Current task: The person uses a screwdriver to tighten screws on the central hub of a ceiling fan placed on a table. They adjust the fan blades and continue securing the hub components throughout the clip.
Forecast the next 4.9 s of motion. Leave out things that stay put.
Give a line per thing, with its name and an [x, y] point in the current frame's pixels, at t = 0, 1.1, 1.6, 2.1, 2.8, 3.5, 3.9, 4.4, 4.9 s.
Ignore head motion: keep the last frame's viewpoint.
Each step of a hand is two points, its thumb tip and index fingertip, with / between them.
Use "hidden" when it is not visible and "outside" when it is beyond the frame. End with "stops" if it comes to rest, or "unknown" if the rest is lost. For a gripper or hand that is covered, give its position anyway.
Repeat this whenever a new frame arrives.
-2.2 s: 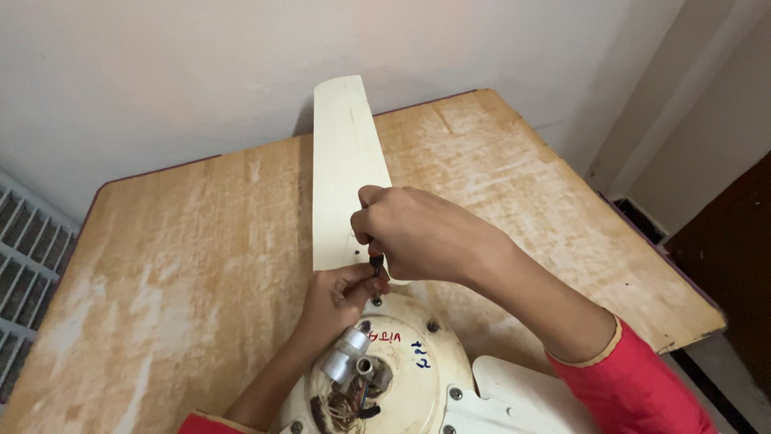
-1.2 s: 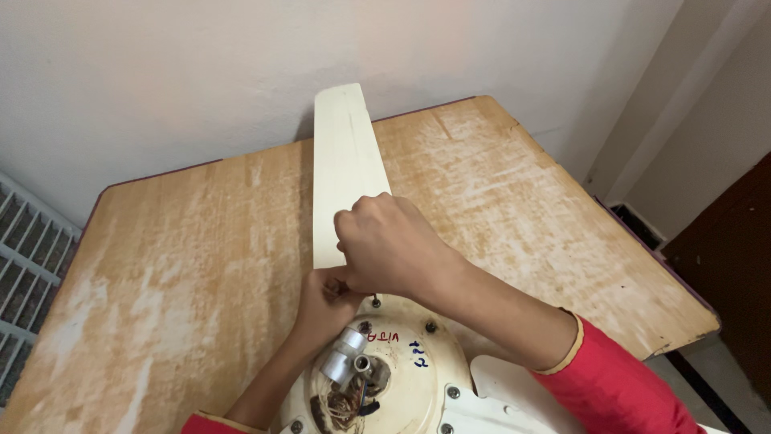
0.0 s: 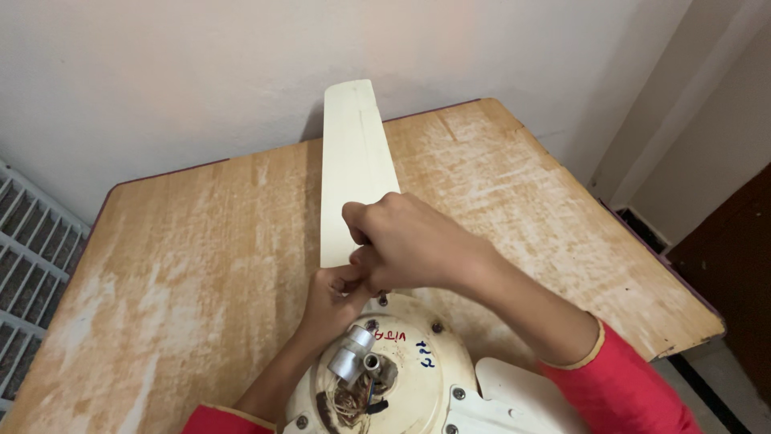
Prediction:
black-handled screwdriver: hidden [366, 262] [356, 243] [359, 249] [351, 237] [354, 249] [353, 251] [337, 238] [342, 240]
left hand: [376, 282]/[384, 283] [384, 286]/[388, 287] [375, 288]/[378, 284] [363, 288]/[366, 284] [362, 290]/[365, 283] [362, 291]/[365, 286] [360, 292]/[362, 284] [351, 285]/[355, 278] [352, 286]/[358, 287]
right hand: [363, 268]/[372, 244] [368, 286]/[362, 262] [354, 274]/[354, 252] [345, 241]/[354, 231] [337, 245]/[344, 235] [355, 259]/[348, 250] [354, 256]/[345, 250] [340, 251]/[347, 241] [353, 249]/[326, 231]

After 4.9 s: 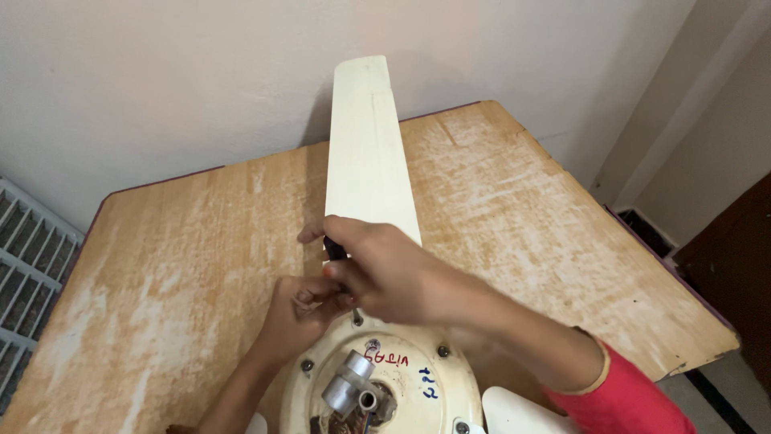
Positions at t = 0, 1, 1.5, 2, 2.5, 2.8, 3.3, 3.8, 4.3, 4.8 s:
black-handled screwdriver: [337, 256] [336, 258] [340, 271] [341, 276] [344, 281] [339, 274] [331, 252] [326, 260] [309, 274] [313, 287]
left hand: [348, 302]/[355, 303] [346, 296]/[349, 287] [348, 298]/[354, 293] [348, 297]/[353, 283] [354, 301]/[355, 291] [345, 298]/[351, 274] [341, 300]/[352, 285] [355, 313]/[348, 296] [323, 304]/[326, 287] [320, 323]/[324, 306]
right hand: [347, 269]/[319, 250] [316, 268]/[342, 261] [348, 268]/[308, 238] [358, 269]/[317, 253] [367, 289]/[328, 269] [346, 294]/[333, 267] [334, 286]/[330, 255] [310, 276]/[320, 269] [287, 299]/[293, 286] [304, 306]/[298, 291]

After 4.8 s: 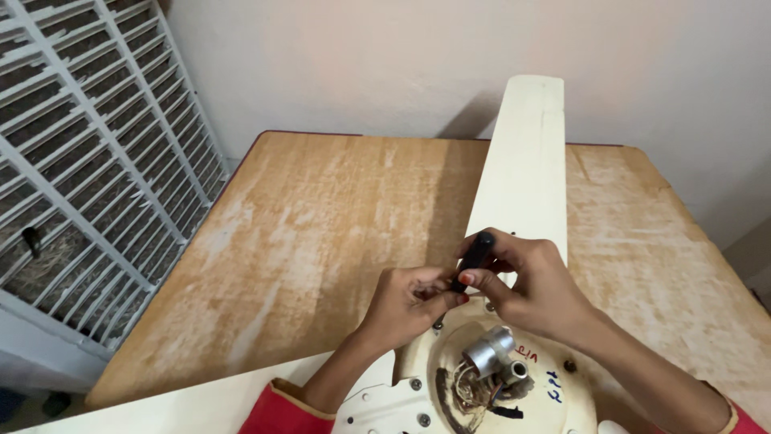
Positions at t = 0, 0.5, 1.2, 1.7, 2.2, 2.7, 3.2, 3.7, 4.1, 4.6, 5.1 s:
black-handled screwdriver: [470, 263] [471, 267] [461, 270] [459, 262] [442, 291] [446, 294] [460, 265] [456, 287] [467, 271] [450, 294] [448, 281]
left hand: [461, 298]/[466, 284] [462, 302]/[468, 283] [449, 305]/[461, 297] [447, 301]/[458, 292] [450, 299]/[461, 294] [444, 298]/[454, 294] [458, 299]/[464, 306] [456, 305]/[455, 294] [460, 302]/[457, 299] [449, 311]/[448, 307] [441, 307]/[442, 304]
right hand: [465, 276]/[462, 262] [470, 279]/[463, 263] [466, 286]/[465, 278] [454, 282]/[464, 279] [420, 226]/[413, 268] [442, 206]/[433, 246] [435, 241]/[457, 270] [453, 219]/[462, 244] [469, 202]/[482, 227] [425, 225]/[460, 257] [417, 219]/[437, 269]

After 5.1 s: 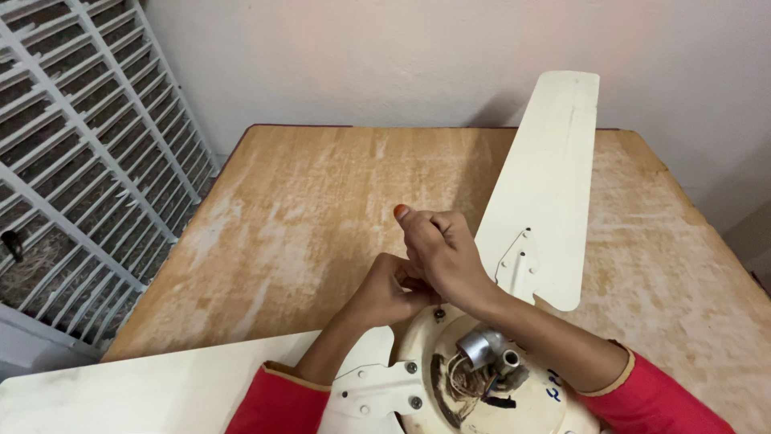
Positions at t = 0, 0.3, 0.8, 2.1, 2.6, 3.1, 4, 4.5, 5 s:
black-handled screwdriver: [439, 271] [438, 264] [431, 276] [438, 285] [440, 271] [442, 257] [454, 292] [438, 229] [464, 264]
cream ceiling fan: [492, 364] [492, 364] [492, 364] [492, 364] [492, 364] [491, 364] [499, 370] [493, 378] [495, 388]
left hand: [433, 298]/[434, 295] [444, 291]/[450, 291] [441, 291]/[447, 291] [444, 291]/[443, 286] [441, 289]/[446, 284] [438, 289]/[422, 287] [446, 295]/[457, 289] [432, 284]/[440, 278] [442, 303]/[450, 290]
right hand: [405, 208]/[427, 258] [403, 197]/[416, 240] [410, 190]/[420, 238] [426, 214]/[416, 233] [441, 204]/[426, 219] [428, 229]/[401, 250] [446, 197]/[438, 228] [420, 236]/[421, 222] [459, 257]/[467, 230]

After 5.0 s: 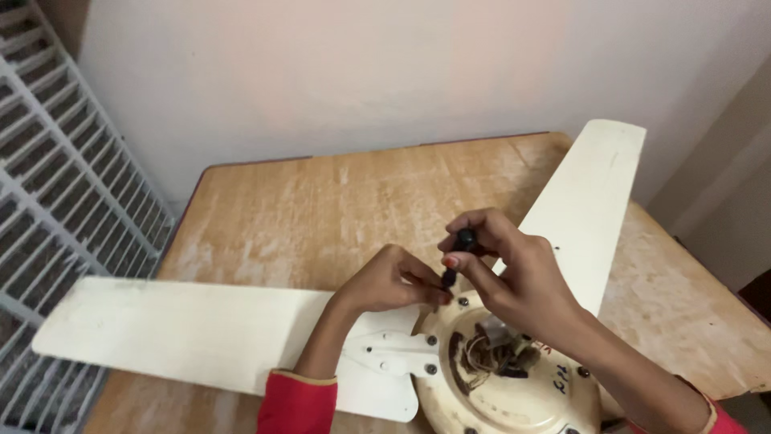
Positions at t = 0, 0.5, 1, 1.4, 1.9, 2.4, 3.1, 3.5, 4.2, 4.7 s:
black-handled screwdriver: [457, 260] [462, 269] [463, 269] [460, 274] [461, 281] [461, 288] [440, 277] [439, 277] [445, 294] [438, 294]
cream ceiling fan: [504, 364] [496, 347] stops
left hand: [440, 301]/[445, 289] [442, 311]/[448, 302] [447, 314]/[449, 305] [448, 317]/[445, 306] [446, 321]/[441, 308] [445, 322]/[442, 309] [441, 319]/[436, 311] [438, 314]/[440, 300] [442, 325]/[444, 313] [441, 315]/[438, 274]
right hand: [456, 253]/[458, 228] [459, 261]/[456, 241] [475, 262]/[453, 248] [478, 271]/[449, 260] [491, 288]/[463, 277] [493, 296]/[453, 284] [453, 288]/[432, 270] [448, 285]/[431, 262] [415, 263]/[396, 289] [405, 217]/[396, 255]

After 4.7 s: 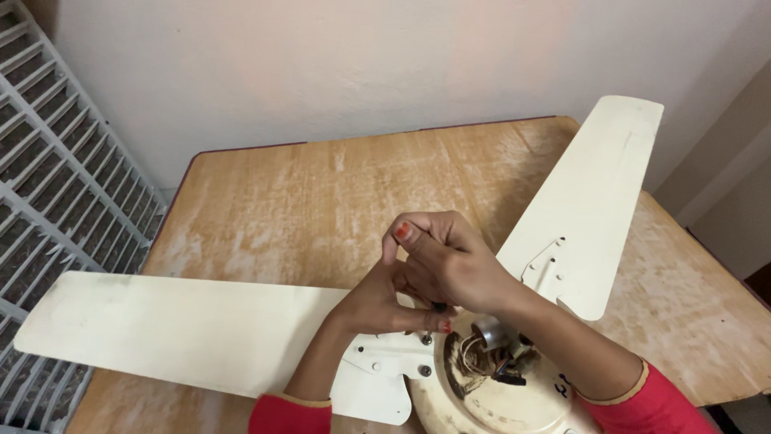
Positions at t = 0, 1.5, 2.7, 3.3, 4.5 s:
black-handled screwdriver: [438, 304] [437, 285] [452, 295] [453, 299] [436, 313]
left hand: [442, 325]/[437, 278] [441, 319]/[440, 311] [445, 340]/[453, 323] [440, 346]/[450, 329] [429, 351]/[434, 332]
right hand: [401, 223]/[391, 265] [456, 305]/[427, 282] [463, 314]/[443, 289] [452, 318]/[453, 294] [464, 331]/[433, 319]

